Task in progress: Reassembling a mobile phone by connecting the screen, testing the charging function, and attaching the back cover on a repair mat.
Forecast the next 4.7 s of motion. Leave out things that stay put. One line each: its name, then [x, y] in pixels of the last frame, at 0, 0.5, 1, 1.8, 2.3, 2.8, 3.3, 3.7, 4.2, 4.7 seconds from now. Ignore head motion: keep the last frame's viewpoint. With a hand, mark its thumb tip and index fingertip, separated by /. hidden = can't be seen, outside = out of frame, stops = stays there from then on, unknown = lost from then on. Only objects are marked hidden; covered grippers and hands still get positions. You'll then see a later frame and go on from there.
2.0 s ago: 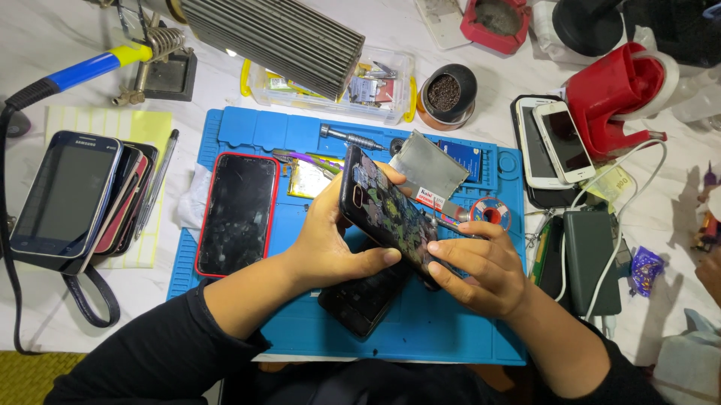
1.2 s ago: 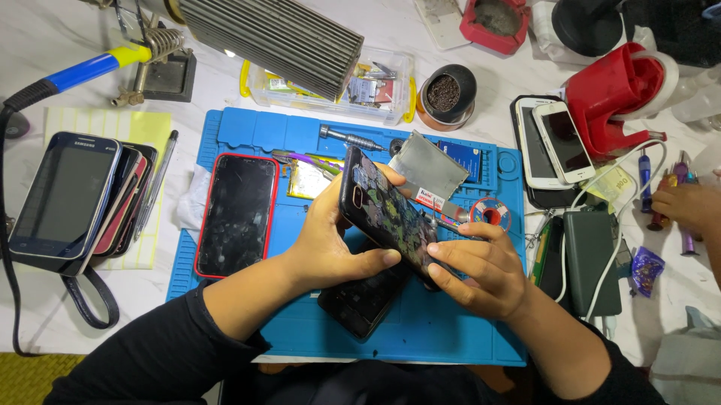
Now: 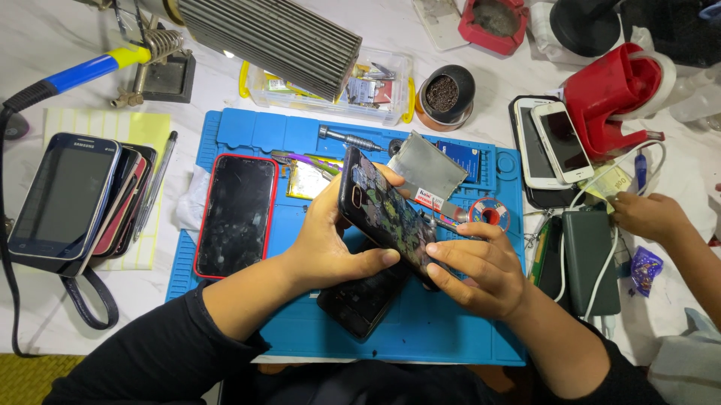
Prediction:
black smartphone with patterned back: [388, 214] [394, 208] [417, 179] [390, 174] [392, 178] [393, 180] [396, 185] [376, 164] [379, 166] [385, 172]
white charging cable: hidden [434, 227] [473, 252] [441, 238] [446, 243] [454, 250] [461, 254] [479, 251] [480, 269] [473, 276]
left hand: [399, 255]/[395, 183] [401, 229]/[390, 183] [383, 197]/[356, 188] [383, 193]/[365, 152] [381, 195]/[365, 158] [381, 199]/[362, 167] [382, 202]/[365, 175] [359, 170]/[341, 144] [364, 172]/[346, 146] [375, 181]/[360, 151]
right hand: [436, 276]/[422, 275] [436, 266]/[435, 251] [484, 234]/[481, 206] [450, 229]/[443, 235] [449, 233]/[445, 243] [451, 236]/[451, 249] [456, 241]/[459, 256] [468, 238]/[466, 255] [470, 218]/[459, 220] [448, 232]/[445, 225]

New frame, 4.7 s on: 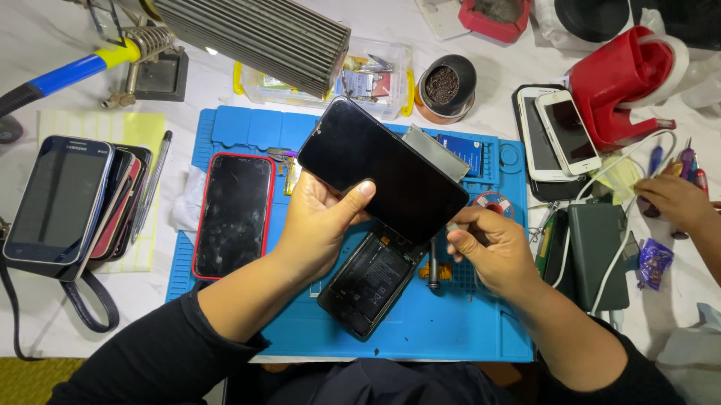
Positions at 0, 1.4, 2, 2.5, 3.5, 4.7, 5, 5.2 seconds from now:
black smartphone with patterned back: [383, 171] [388, 175] [388, 177] [388, 177] [379, 222] [372, 219] stops
white charging cable: [475, 276] [470, 284] [470, 289] [471, 289] [430, 230] hidden hidden hidden
left hand: [372, 181]/[356, 151] [377, 192]/[360, 158] [378, 196]/[365, 160] [380, 197]/[366, 159] [377, 241]/[338, 130] [394, 243]/[344, 130] stops
right hand: [449, 231]/[446, 224] [445, 240]/[445, 208] [439, 240]/[440, 203] [439, 236]/[438, 205] [417, 271]/[419, 255] [415, 261]/[412, 247] stops

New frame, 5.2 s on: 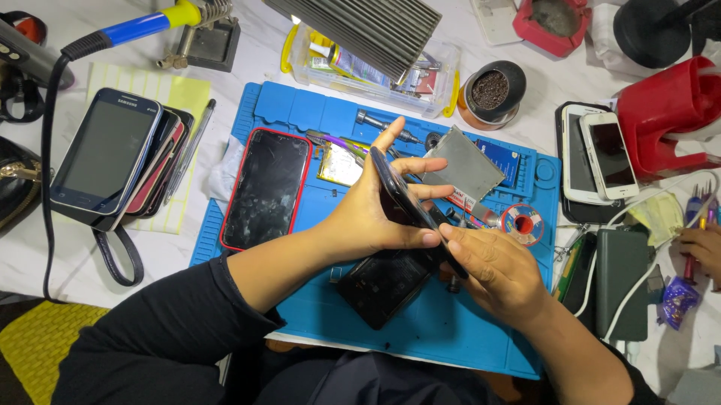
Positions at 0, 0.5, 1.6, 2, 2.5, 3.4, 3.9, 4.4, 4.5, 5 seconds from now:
black smartphone with patterned back: [415, 211] [414, 213] [432, 187] [437, 186] [444, 179] [441, 181] [443, 181] [446, 179] [444, 182] [435, 182]
white charging cable: hidden hidden [477, 279] [488, 288] [502, 301] [497, 301] [499, 300] [500, 299] [505, 306] hidden
left hand: [436, 239]/[400, 120] [436, 237]/[401, 121] [413, 192]/[412, 155] [416, 191]/[414, 151] [417, 184]/[416, 141] [393, 180]/[408, 151] [394, 182]/[407, 152] [405, 173]/[409, 133] [414, 172]/[398, 125] [393, 158]/[422, 134]
right hand: [447, 261]/[452, 246] [446, 259]/[453, 246] [465, 263]/[482, 218] [468, 261]/[488, 210] [481, 243]/[493, 193] [478, 245]/[495, 196] [480, 244]/[497, 194] [481, 242]/[501, 196] [475, 244]/[498, 202] [471, 258]/[451, 248]

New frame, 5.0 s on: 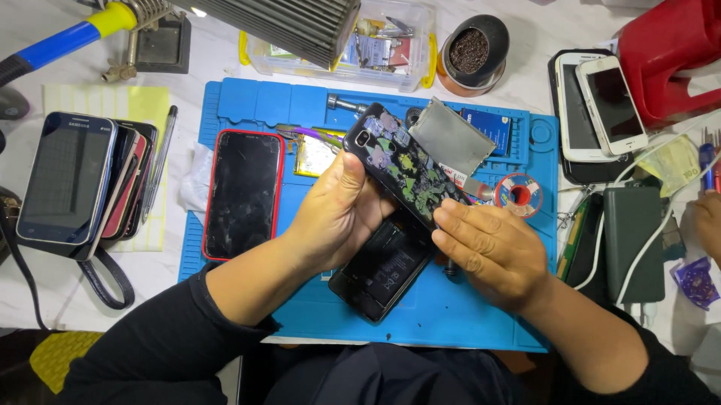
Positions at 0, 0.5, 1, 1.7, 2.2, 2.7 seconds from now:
black smartphone with patterned back: [406, 169] [409, 168] [414, 173] [414, 171] [431, 173] [465, 126]
white charging cable: hidden hidden hidden hidden [492, 297] [531, 260]
left hand: [355, 149]/[388, 116] [355, 151]/[390, 123] [393, 194]/[395, 134] [413, 220]/[409, 143] [405, 202]/[380, 108] [401, 197]/[375, 105]
right hand: [453, 247]/[431, 239] [441, 248]/[420, 243] [443, 250]/[422, 250] [447, 248]/[426, 247] [465, 244]/[472, 219] [525, 200]/[530, 153]

